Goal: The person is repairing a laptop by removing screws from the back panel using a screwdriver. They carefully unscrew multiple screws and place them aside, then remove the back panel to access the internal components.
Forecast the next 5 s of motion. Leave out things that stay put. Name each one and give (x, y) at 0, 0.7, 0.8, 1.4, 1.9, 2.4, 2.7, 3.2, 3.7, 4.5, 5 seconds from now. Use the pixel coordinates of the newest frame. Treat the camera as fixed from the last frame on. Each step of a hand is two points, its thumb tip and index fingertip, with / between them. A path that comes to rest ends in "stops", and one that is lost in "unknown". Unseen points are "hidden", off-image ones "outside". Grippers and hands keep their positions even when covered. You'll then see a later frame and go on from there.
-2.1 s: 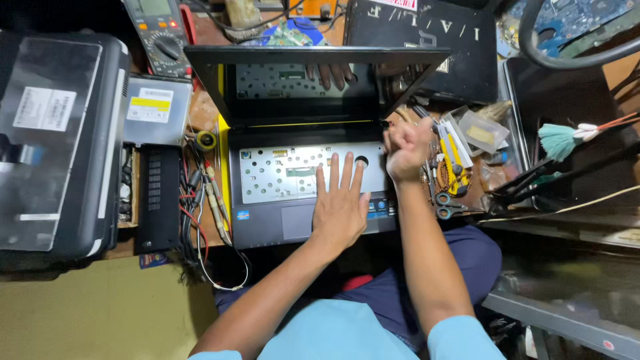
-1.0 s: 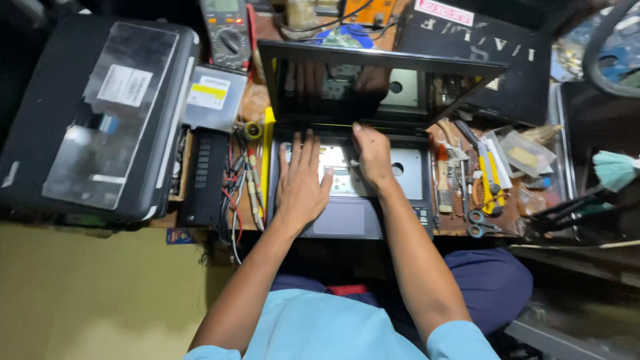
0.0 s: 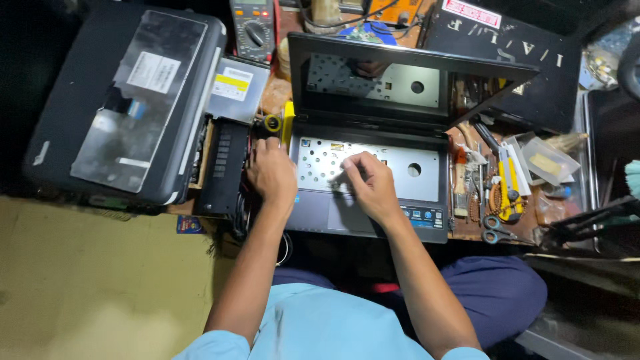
metal tweezers: hidden hidden (281, 137) (318, 146) (316, 140) (315, 141) (315, 140) (317, 141) (317, 142) (321, 144) (313, 143)
left hand: (283, 146)/(279, 148) (270, 150)/(267, 154) (269, 154)/(269, 161) (294, 150)/(294, 134) (297, 157)/(294, 137) (299, 158)/(296, 138) stops
right hand: (344, 162)/(344, 171) (327, 161)/(323, 161) (330, 159)/(327, 148) (336, 161)/(329, 149) (335, 142)/(326, 143) (332, 141)/(323, 144) (332, 141)/(323, 142) (329, 141)/(324, 136) (333, 146)/(328, 143) (328, 148)/(328, 137) (326, 143)/(326, 145)

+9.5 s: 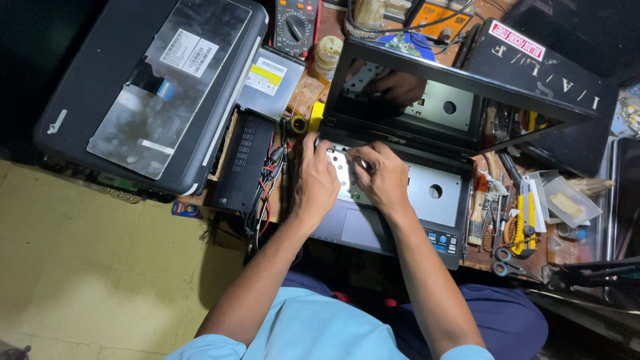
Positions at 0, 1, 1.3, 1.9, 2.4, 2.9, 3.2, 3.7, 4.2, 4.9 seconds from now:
red-handled screwdriver: hidden (477, 189) (477, 189) (477, 189) (501, 186) (489, 187) (476, 191) (477, 194) (480, 198) (479, 201)
metal tweezers: (345, 152) (458, 183) (493, 201) hidden hidden hidden hidden hidden hidden hidden
left hand: (326, 160)/(332, 149) (353, 169)/(350, 150) (423, 204)/(426, 193) (450, 220)/(448, 209) (431, 210)/(440, 202) (414, 185)/(417, 172) (408, 183)/(409, 170) (404, 181)/(407, 175) (407, 185)/(410, 178) (414, 188)/(415, 184)
right hand: (354, 160)/(351, 155) (461, 194)/(466, 186) (492, 209)/(499, 205) (467, 229)/(473, 229) (502, 228)/(499, 229) (443, 181)/(448, 177) (435, 184)/(443, 182) (436, 187)/(444, 184) (440, 188)/(446, 187) (437, 189)/(445, 190)

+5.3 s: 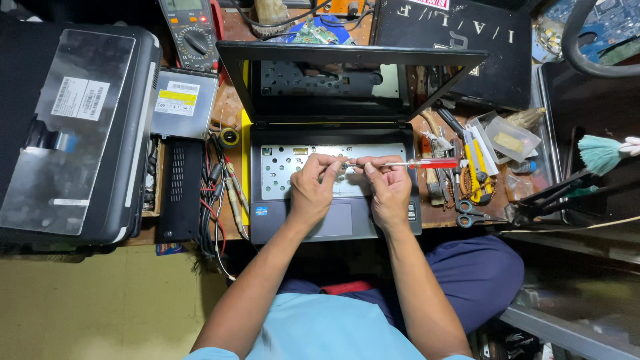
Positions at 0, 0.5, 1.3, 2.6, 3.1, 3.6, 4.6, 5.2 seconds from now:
red-handled screwdriver: (410, 164) (416, 166) (417, 168) (414, 167) (414, 169) (418, 169) (429, 169) (409, 141)
small magnet with screws: (350, 163) (348, 158) (349, 158) (346, 162) (346, 162) (352, 161) (355, 165) (356, 146)
left hand: (337, 163)/(340, 163) (323, 154)/(323, 152) (320, 160)/(329, 147) (337, 163)/(332, 163) (338, 162)/(334, 164) (328, 159)/(333, 166) (337, 165)/(341, 169) (337, 166)/(338, 152)
right hand: (369, 163)/(375, 163) (376, 160)/(382, 160) (377, 162)/(384, 160) (374, 163)/(380, 162) (371, 163)/(377, 163) (380, 163)/(387, 163) (381, 164)/(387, 165) (372, 143)/(372, 143)

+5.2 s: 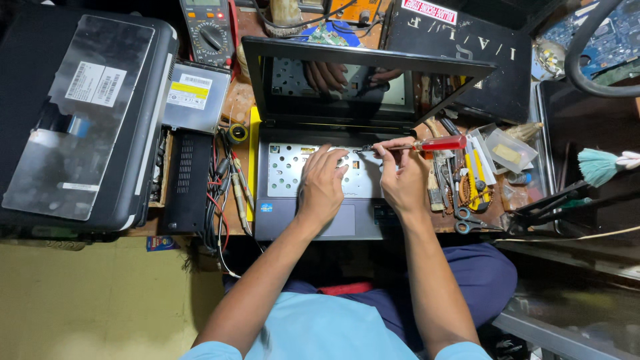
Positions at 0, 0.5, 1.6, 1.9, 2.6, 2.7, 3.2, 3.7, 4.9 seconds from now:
red-handled screwdriver: (417, 146) (382, 123) (387, 110) (392, 116) (386, 116) (386, 116) (390, 121) stops
left hand: (345, 167)/(346, 154) (356, 163)/(352, 148) (362, 133)/(374, 142) (368, 140)/(377, 134) (372, 139)/(373, 141) (363, 137)/(372, 146) (369, 136)/(377, 139) (374, 137)/(379, 140) (366, 140)/(368, 151)
right hand: (381, 146)/(381, 146) (360, 137)/(366, 141) (374, 112)/(390, 86) (377, 112)/(402, 113) (364, 116)/(394, 114) (377, 113)/(385, 90) (367, 107)/(387, 110) (372, 113)/(406, 112) (373, 113)/(387, 97)

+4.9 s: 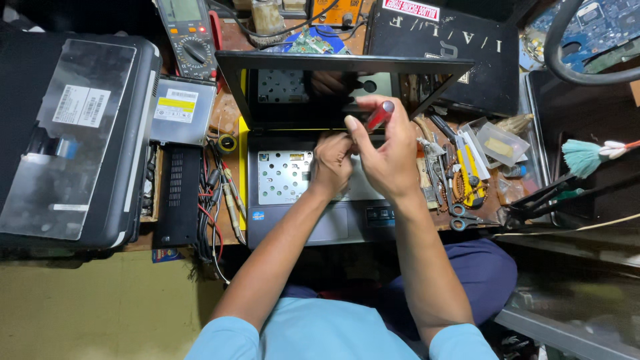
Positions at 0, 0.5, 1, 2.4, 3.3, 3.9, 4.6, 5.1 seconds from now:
red-handled screwdriver: (372, 123) (370, 124) (372, 122) (376, 119) (395, 157) (400, 166) (405, 178) (403, 177)
left hand: (353, 142)/(356, 153) (360, 142)/(364, 147) (359, 141)/(364, 146) (357, 140)/(368, 145) (335, 176)/(331, 165) (338, 175)/(341, 168) (309, 163)/(310, 168) (321, 167)/(321, 169)
right hand: (352, 117)/(365, 100) (347, 117)/(380, 118) (350, 118)/(384, 124) (369, 112)/(379, 106) (349, 161)/(347, 161) (355, 166)/(351, 167) (365, 166)/(364, 161) (362, 169)/(361, 165)

